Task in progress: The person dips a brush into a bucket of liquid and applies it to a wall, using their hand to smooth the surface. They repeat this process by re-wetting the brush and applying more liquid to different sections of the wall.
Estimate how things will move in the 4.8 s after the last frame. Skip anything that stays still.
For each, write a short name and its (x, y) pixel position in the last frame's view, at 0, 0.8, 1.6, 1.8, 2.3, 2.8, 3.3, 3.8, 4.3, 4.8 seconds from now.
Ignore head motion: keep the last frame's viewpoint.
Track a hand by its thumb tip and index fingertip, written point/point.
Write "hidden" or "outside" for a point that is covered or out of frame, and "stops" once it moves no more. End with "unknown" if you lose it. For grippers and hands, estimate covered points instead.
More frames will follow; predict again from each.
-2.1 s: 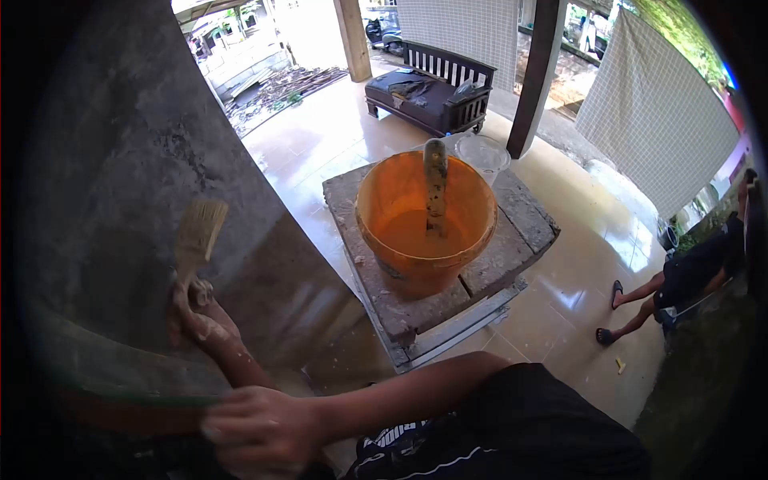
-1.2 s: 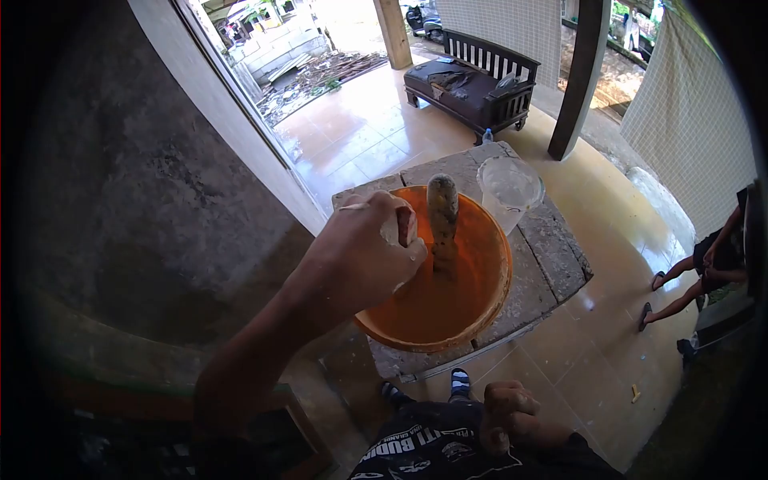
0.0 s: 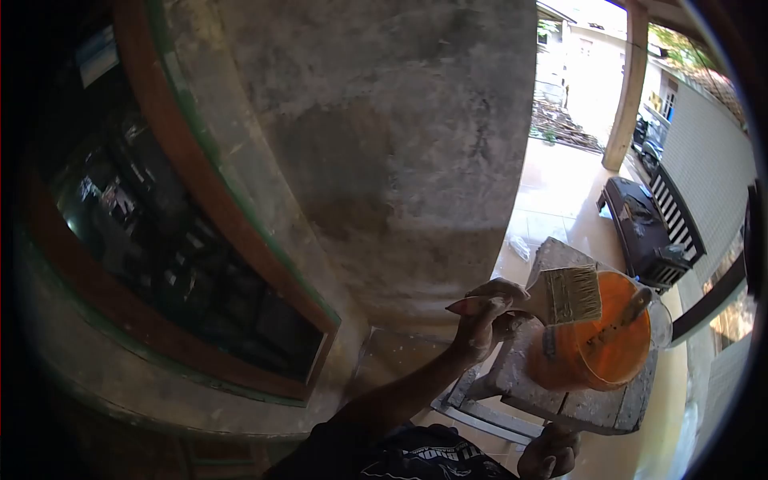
wooden paintbrush with red tip: (538, 300) (313, 227) (219, 78) (242, 108) (222, 69) (271, 169) (285, 157) (245, 67) (275, 85) (291, 140)
left hand: (505, 297)/(515, 293) (301, 241)/(305, 236) (215, 78)/(218, 83) (233, 114)/(239, 115) (215, 70)/(218, 78) (262, 162)/(263, 170) (283, 163)/(279, 167) (239, 69)/(243, 71) (259, 81)/(263, 87) (292, 142)/(290, 143)
right hand: (550, 460)/(543, 455) (426, 99)/(429, 115) (431, 47)/(436, 53) stops

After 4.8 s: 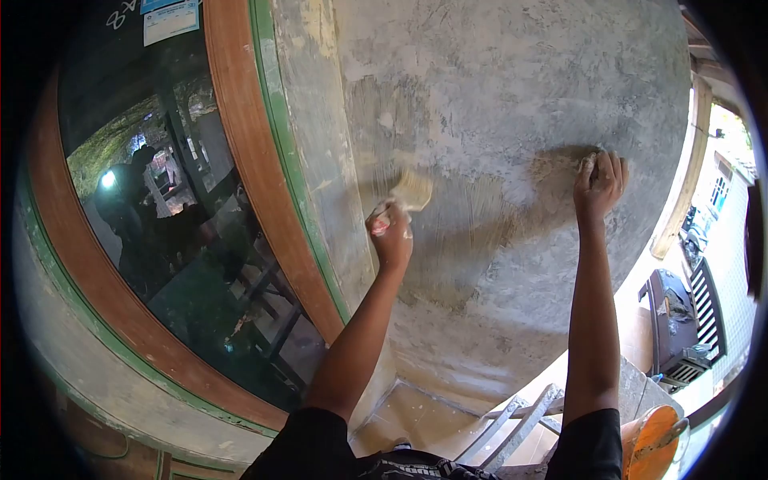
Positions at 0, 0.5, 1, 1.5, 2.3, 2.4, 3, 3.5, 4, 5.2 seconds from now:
wooden paintbrush with red tip: (401, 202) (403, 115) (400, 139) (385, 151) (381, 158) (385, 163) (372, 130) (364, 140) (341, 117) (404, 135)
left hand: (401, 205)/(397, 204) (405, 132)/(404, 127) (409, 149)/(411, 140) (385, 159)/(376, 149) (382, 169)/(371, 160) (389, 166)/(376, 157) (375, 135)/(368, 134) (364, 139)/(355, 141) (348, 110)/(336, 115) (405, 147)/(401, 139)

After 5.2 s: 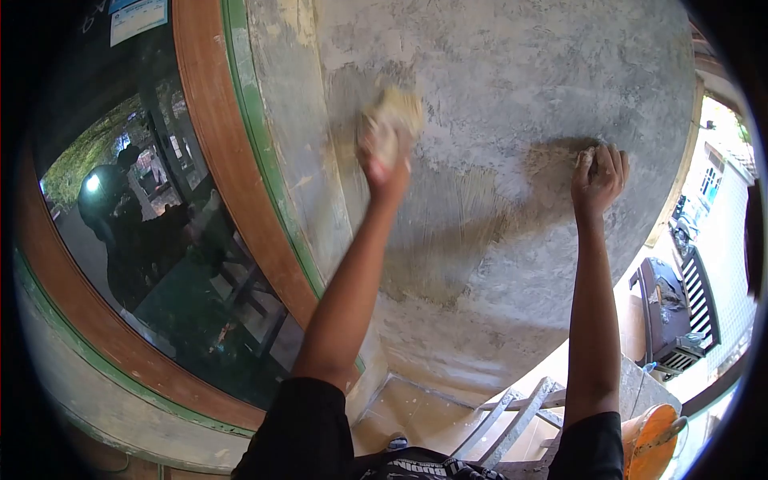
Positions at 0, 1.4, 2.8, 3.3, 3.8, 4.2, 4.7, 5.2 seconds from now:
wooden paintbrush with red tip: (388, 126) (331, 73) (361, 171) (352, 124) (400, 340) (646, 395) (680, 425) (670, 433)
left hand: (390, 139)/(385, 130) (351, 84)/(343, 80) (370, 191)/(366, 171) (368, 124)/(357, 118) (441, 339)/(432, 330) (653, 377)/(648, 370) (679, 431)/(678, 423) (666, 445)/(670, 427)
right hand: (588, 153)/(594, 154) (591, 152)/(597, 158) (583, 147)/(587, 154) (582, 148)/(587, 150) (449, 374)/(470, 337) unknown

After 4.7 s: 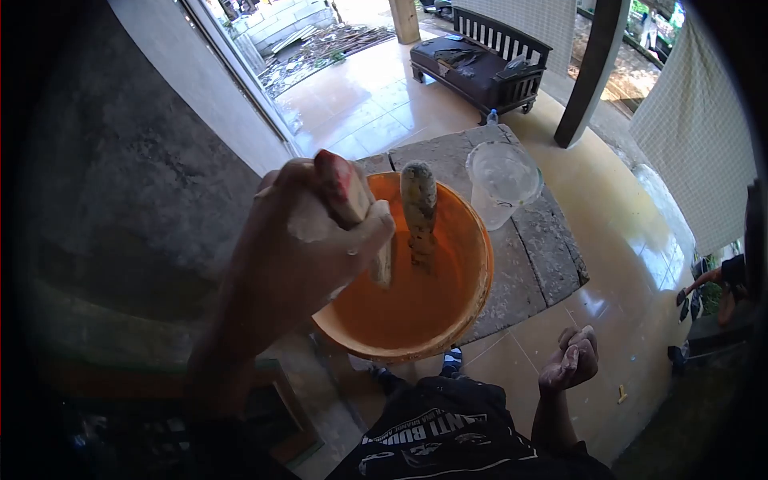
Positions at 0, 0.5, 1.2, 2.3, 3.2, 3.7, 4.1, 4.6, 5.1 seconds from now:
wooden paintbrush with red tip: (362, 210) (382, 225) (262, 263) (236, 351) (244, 384) (218, 369) (221, 348) (211, 341) (202, 343)
left hand: (376, 217)/(350, 214) (401, 244)/(375, 217) (214, 249)/(233, 252) (191, 398)/(202, 380) (242, 398)/(240, 390) (221, 381)/(221, 377) (222, 357)/(221, 352) (216, 348)/(214, 347) (203, 348)/(201, 347)
right hand: (575, 349)/(571, 360) (579, 331)/(578, 340) (601, 356)/(597, 360) (584, 381)/(578, 384) (280, 418)/(301, 414) (195, 250)/(197, 246) (200, 250)/(197, 241) stops

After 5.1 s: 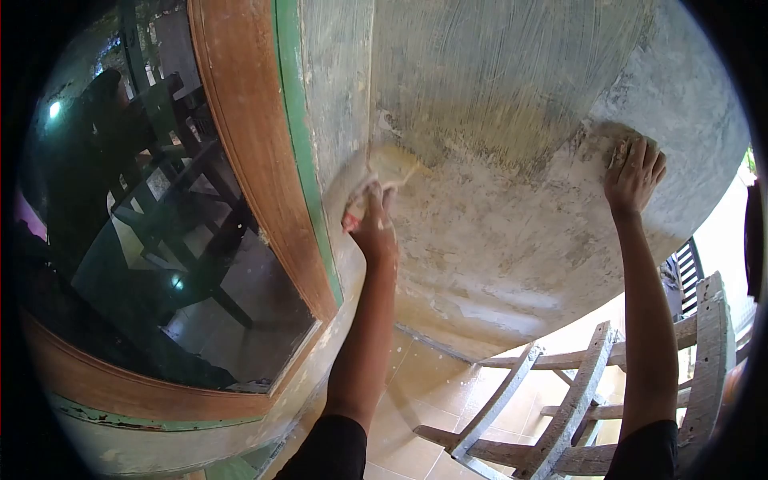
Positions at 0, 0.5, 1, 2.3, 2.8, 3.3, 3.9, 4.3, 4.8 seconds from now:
wooden paintbrush with red tip: (379, 182) (371, 232) (363, 210) (423, 237) (466, 191) (422, 223) (400, 269) (414, 202) (425, 179)
left hand: (372, 189)/(367, 184) (367, 225)/(364, 225) (356, 211)/(345, 211) (419, 245)/(419, 239) (460, 210)/(458, 201) (420, 228)/(417, 223) (403, 266)/(399, 262) (415, 215)/(406, 206) (421, 186)/(420, 179)

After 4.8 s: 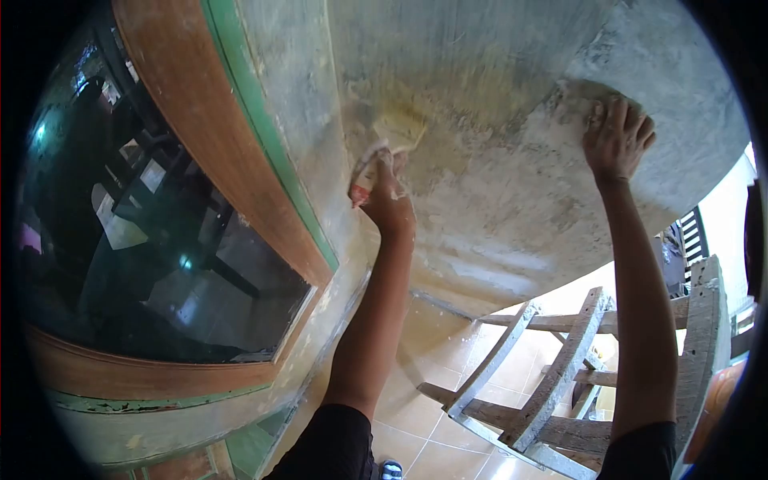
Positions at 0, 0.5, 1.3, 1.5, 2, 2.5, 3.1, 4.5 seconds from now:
wooden paintbrush with red tip: (386, 150) (432, 237) (457, 225) (482, 174) (447, 220) (444, 246) (444, 226) (445, 145)
left hand: (383, 158)/(382, 151) (436, 240)/(434, 229) (460, 230)/(463, 225) (481, 195)/(483, 189) (452, 226)/(450, 219) (449, 253)/(449, 249) (447, 240)/(446, 235) (446, 172)/(443, 167)

